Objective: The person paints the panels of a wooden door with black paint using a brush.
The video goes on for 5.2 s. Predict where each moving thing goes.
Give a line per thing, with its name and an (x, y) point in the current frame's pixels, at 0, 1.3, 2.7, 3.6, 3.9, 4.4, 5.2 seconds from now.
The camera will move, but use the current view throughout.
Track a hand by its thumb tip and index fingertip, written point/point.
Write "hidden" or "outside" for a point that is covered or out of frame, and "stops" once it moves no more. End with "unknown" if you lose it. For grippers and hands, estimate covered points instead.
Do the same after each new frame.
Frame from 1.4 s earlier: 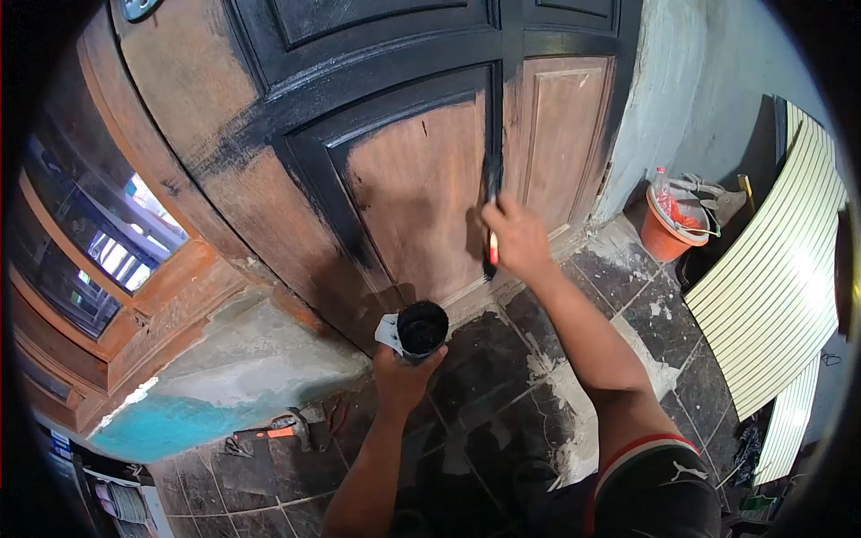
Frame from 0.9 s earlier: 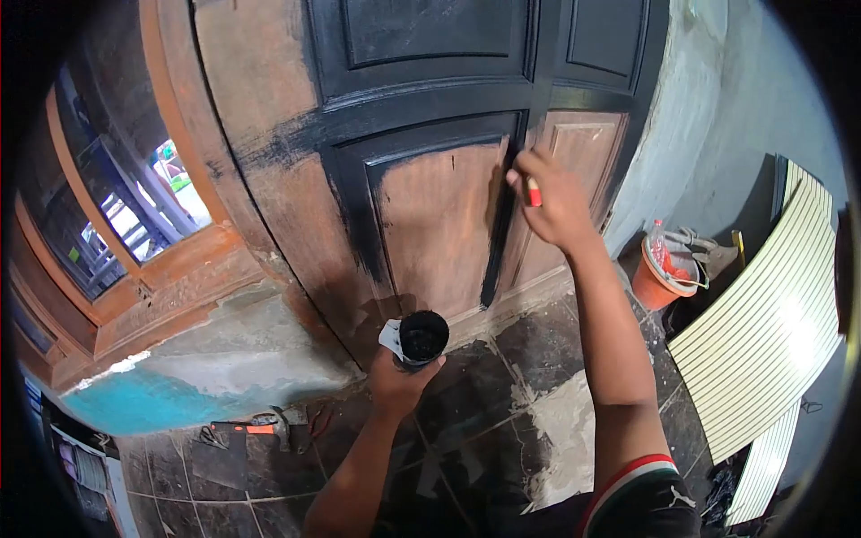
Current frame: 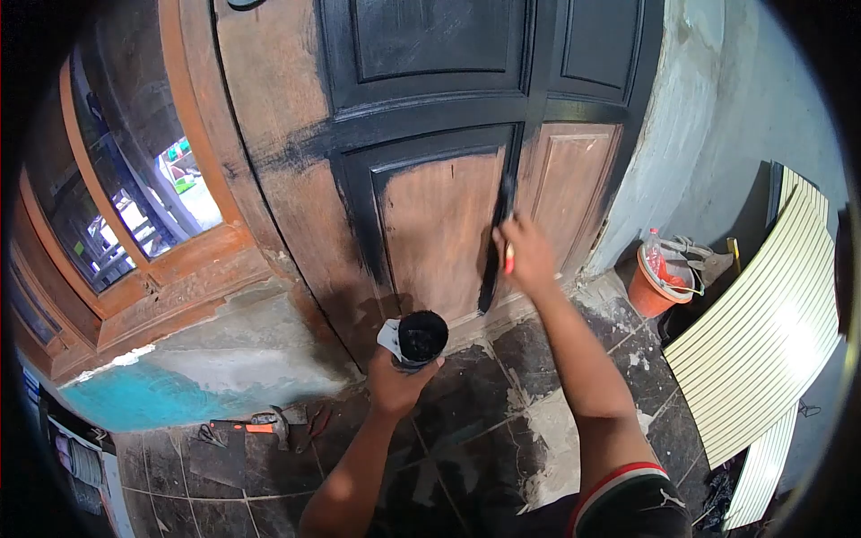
black paint cup with white tab: (420, 339) (422, 341) (413, 355) (407, 358) (415, 356) (407, 356) (400, 352)
paintbrush with red-tipped handle: (507, 226) (516, 191) (490, 287) (477, 271) (453, 317) (423, 346) (438, 340)
left hand: (439, 358)/(415, 327) (442, 358)/(417, 327) (434, 373)/(407, 345) (425, 376)/(403, 350) (432, 376)/(407, 343) (437, 373)/(413, 340) (422, 369)/(397, 341)
right hand: (497, 239)/(503, 231) (503, 189)/(510, 185) (492, 285)/(488, 279) (474, 270)/(475, 281) (448, 322)/(448, 313) (420, 357)/(423, 344) (433, 350)/(434, 343)

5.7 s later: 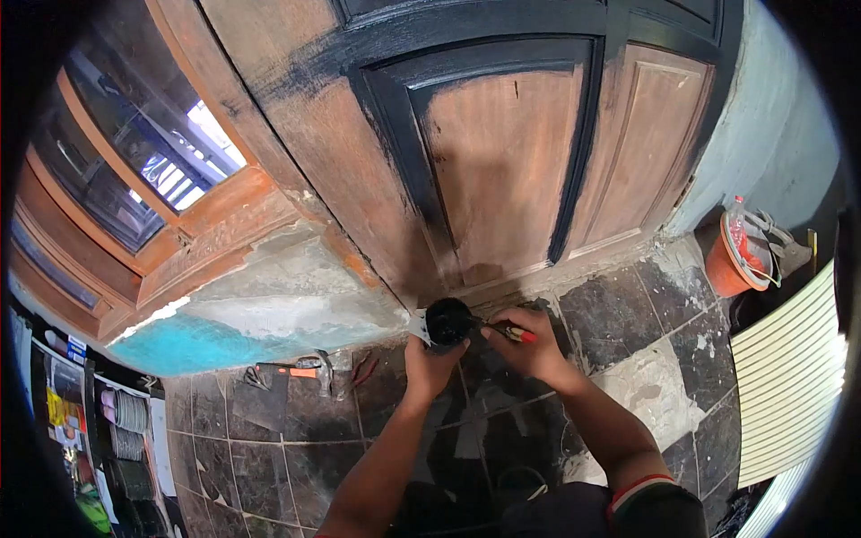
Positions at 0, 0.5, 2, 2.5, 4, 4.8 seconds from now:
black paint cup with white tab: (447, 324) (440, 303) (419, 311) (431, 323) (414, 345) (415, 345)
paintbrush with red-tipped handle: (498, 327) (486, 241) (457, 202) (450, 102) (474, 254) (474, 307)
left hand: (466, 341)/(443, 315) (463, 319)/(439, 294) (442, 334)/(419, 305) (456, 344)/(435, 315) (434, 362)/(417, 336) (435, 363)/(419, 336)
right hand: (487, 335)/(491, 322) (480, 250)/(482, 234) (445, 204)/(447, 192) (439, 111)/(442, 97) (464, 259)/(465, 245) (469, 310)/(470, 299)

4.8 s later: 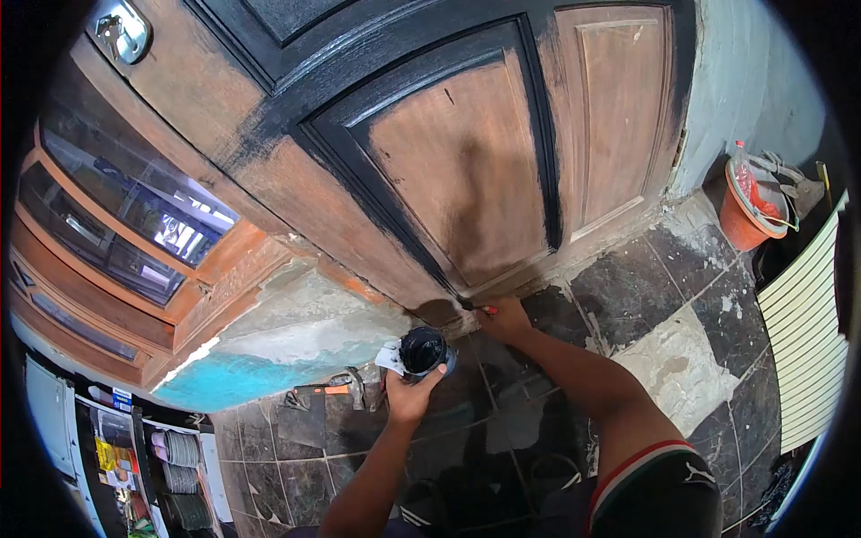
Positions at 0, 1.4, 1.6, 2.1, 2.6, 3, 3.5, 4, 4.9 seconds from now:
paintbrush with red-tipped handle: (476, 307) (474, 294) (462, 289) (469, 304) (470, 300) (475, 269) (473, 295) (472, 293) (429, 243)
right hand: (472, 311)/(472, 299) (468, 302)/(469, 292) (458, 296)/(458, 286) (465, 310)/(467, 302) (465, 305)/(467, 297) (465, 273)/(468, 266) (470, 300)/(473, 292) (468, 297)/(469, 287) (416, 244)/(417, 235)

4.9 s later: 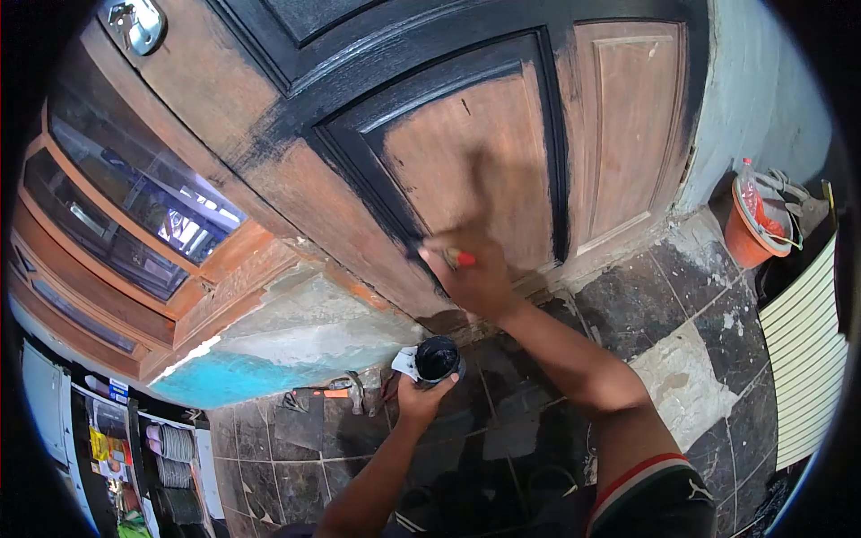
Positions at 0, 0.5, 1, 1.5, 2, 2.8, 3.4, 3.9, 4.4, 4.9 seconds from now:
black paint cup with white tab: (435, 360) (444, 358) (450, 326) (448, 326) (425, 343) (425, 358) (427, 362) (428, 360) (422, 342) (408, 340)
paintbrush with red-tipped handle: (439, 253) (466, 298) (389, 200) (394, 228) (344, 142) (510, 139) (515, 154) (446, 238) (433, 304) (408, 333)
left hand: (455, 375)/(436, 352) (465, 374)/(447, 349) (471, 342)/(443, 317) (471, 345)/(444, 316) (445, 354)/(421, 334) (444, 369)/(422, 353) (445, 374)/(424, 356) (447, 373)/(425, 355) (442, 359)/(412, 324) (433, 354)/(403, 322)
right hand: (426, 254)/(427, 244) (465, 301)/(465, 293) (363, 198)/(368, 184) (385, 233)/(389, 224) (322, 142)/(341, 129) (515, 129)/(519, 135) (508, 144)/(515, 141) (440, 235)/(448, 227) (417, 300)/(437, 306) (393, 340)/(412, 327)

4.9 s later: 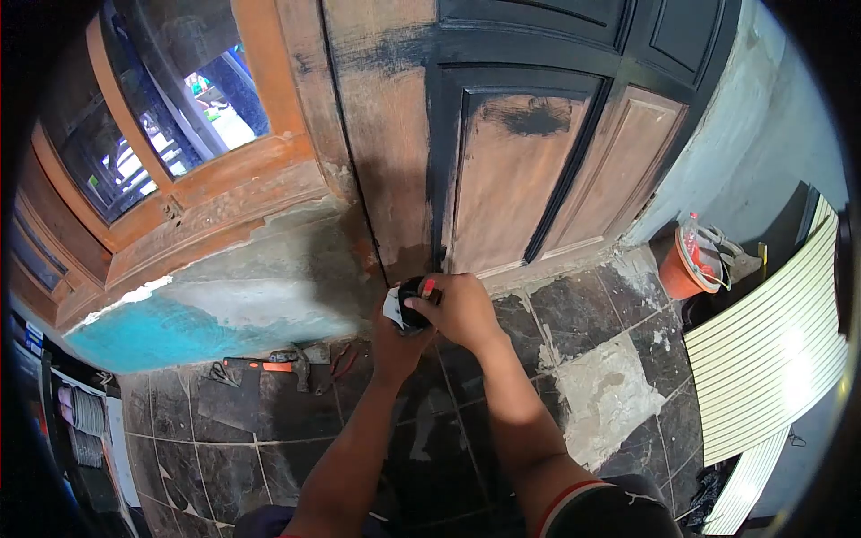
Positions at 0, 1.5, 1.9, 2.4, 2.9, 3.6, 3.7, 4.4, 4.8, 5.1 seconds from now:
black paint cup with white tab: (409, 305) (420, 301) (422, 308) (408, 327) (405, 326) (407, 324) (407, 323) (410, 323) (410, 324) (401, 325)
paintbrush with red-tipped handle: (425, 295) (456, 302) (468, 302) (475, 299) (452, 307) (455, 304) (462, 301) (461, 304) (499, 290) (489, 293)
left hand: (433, 322)/(406, 286) (438, 317)/(410, 286) (441, 325)/(418, 299) (427, 340)/(402, 320) (423, 338)/(399, 318) (425, 337)/(401, 316) (425, 337)/(402, 317) (429, 338)/(406, 316) (428, 339)/(404, 316) (420, 339)/(395, 319)
right hand: (410, 300)/(429, 289) (442, 296)/(451, 299) (461, 294)/(460, 297) (478, 296)/(477, 296) (448, 306)/(452, 302) (453, 307)/(455, 300) (458, 305)/(459, 298) (460, 302)/(462, 301) (498, 284)/(500, 285) (485, 289)/(490, 287)

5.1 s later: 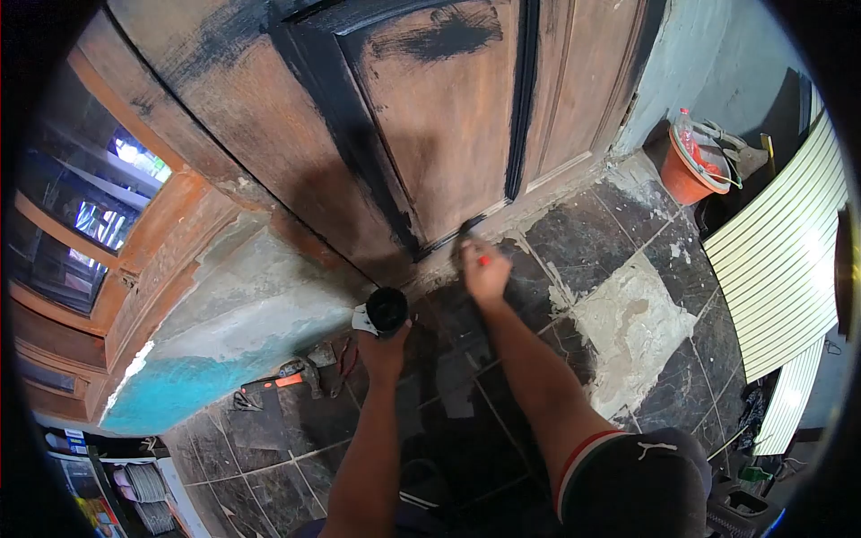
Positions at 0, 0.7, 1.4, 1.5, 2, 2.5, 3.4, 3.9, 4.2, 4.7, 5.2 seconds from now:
black paint cup with white tab: (385, 311) (386, 311) (391, 309) (389, 309) (400, 309) (400, 307) (398, 309) (396, 310) (401, 306) stops
paintbrush with red-tipped handle: (474, 247) (453, 262) (460, 244) (433, 259) (444, 260) (439, 251) (469, 246) (513, 218) (518, 215) (495, 227) (511, 219)
left hand: (408, 321)/(377, 306) (410, 320)/(380, 304) (413, 317)/(384, 301) (411, 318)/(384, 303) (422, 320)/(394, 302) (423, 319)/(392, 301) (421, 319)/(391, 302) (420, 320)/(390, 300) (422, 316)/(395, 297) stops
right hand: (468, 244)/(473, 240) (452, 260)/(454, 253) (449, 245)/(451, 242) (438, 252)/(438, 249) (437, 252)/(438, 256) (433, 248)/(436, 247) (462, 245)/(463, 241) (509, 214)/(514, 209) (514, 210)/(517, 210) (496, 223)/(494, 220) (507, 214)/(509, 213)

